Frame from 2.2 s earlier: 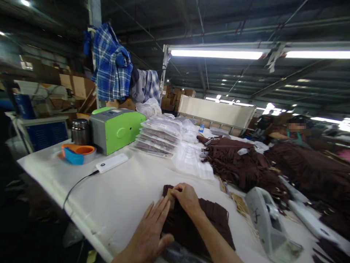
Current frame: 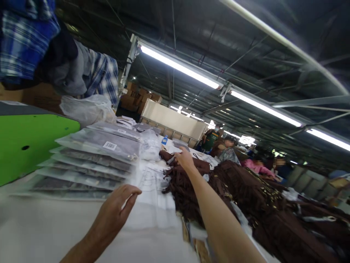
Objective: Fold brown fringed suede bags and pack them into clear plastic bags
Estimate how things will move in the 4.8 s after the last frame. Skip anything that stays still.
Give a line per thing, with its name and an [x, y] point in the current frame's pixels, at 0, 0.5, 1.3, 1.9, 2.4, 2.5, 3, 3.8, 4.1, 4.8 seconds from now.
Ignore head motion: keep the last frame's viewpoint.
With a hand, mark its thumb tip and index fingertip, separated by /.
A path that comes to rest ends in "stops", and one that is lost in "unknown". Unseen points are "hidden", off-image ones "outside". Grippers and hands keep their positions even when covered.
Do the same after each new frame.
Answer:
right hand: [175, 157]/[176, 154] outside outside outside outside outside outside outside outside outside

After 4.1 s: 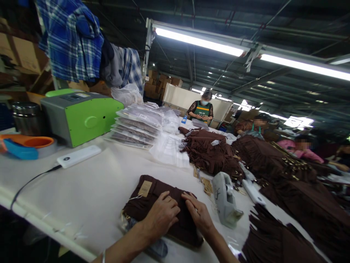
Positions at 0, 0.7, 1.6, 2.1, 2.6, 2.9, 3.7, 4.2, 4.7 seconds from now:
folded brown fringed suede bag: [166, 209] [164, 213] [164, 206] [162, 202] [163, 205] stops
large frosted clear plastic bag: hidden hidden hidden hidden hidden hidden [173, 148] [169, 150] [159, 156]
left hand: [178, 220]/[179, 214] [161, 203]/[167, 200] [169, 202]/[172, 199] [164, 202]/[169, 195] unknown
right hand: [186, 202]/[181, 195] [177, 204]/[172, 202] [175, 196]/[173, 191] [177, 201]/[176, 190] [180, 215]/[181, 199] [191, 196]/[189, 187] [177, 159]/[176, 161] [171, 163]/[173, 163] [168, 174]/[169, 173]

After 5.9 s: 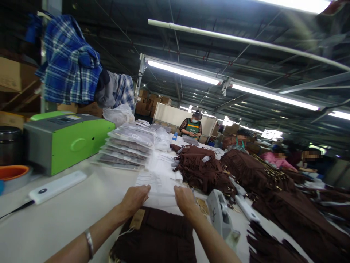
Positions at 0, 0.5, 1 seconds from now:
large frosted clear plastic bag: [160, 188] [156, 195] [183, 156]
left hand: [145, 197]/[148, 195] [126, 184]/[124, 185] [152, 147]/[151, 143]
right hand: [179, 192]/[175, 192] [190, 197]/[190, 199] [209, 170]/[215, 168]

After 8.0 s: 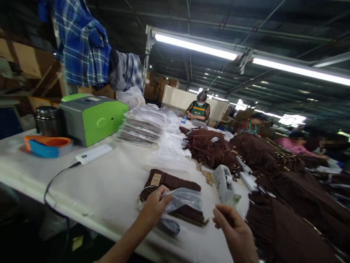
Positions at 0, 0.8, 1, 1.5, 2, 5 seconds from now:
small clear plastic packet: [183, 199] [176, 197] [174, 195] [173, 197] [174, 198] hidden
left hand: [171, 194]/[168, 199] [164, 183]/[163, 189] [161, 182]/[162, 182] [177, 220]/[174, 188] [147, 163]/[151, 154] unknown
right hand: [213, 213]/[214, 209] [187, 189]/[187, 194] [187, 189]/[188, 183] [174, 207]/[177, 186] [182, 169]/[181, 160] unknown

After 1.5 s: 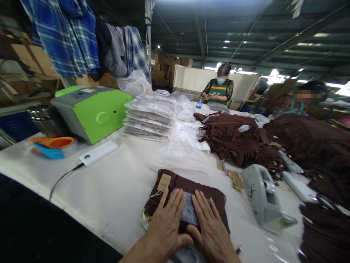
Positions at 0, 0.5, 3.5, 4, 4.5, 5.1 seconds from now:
folded brown fringed suede bag: [187, 209] [187, 209] hidden hidden [181, 176] [182, 183]
large frosted clear plastic bag: [178, 159] [178, 159] hidden hidden [182, 174] [181, 179]
small clear plastic packet: [188, 208] [188, 209] hidden hidden [188, 184] [183, 186]
left hand: [192, 245]/[187, 199] [153, 164]/[158, 152] unknown
right hand: [188, 223]/[192, 197] [199, 171]/[197, 158] unknown

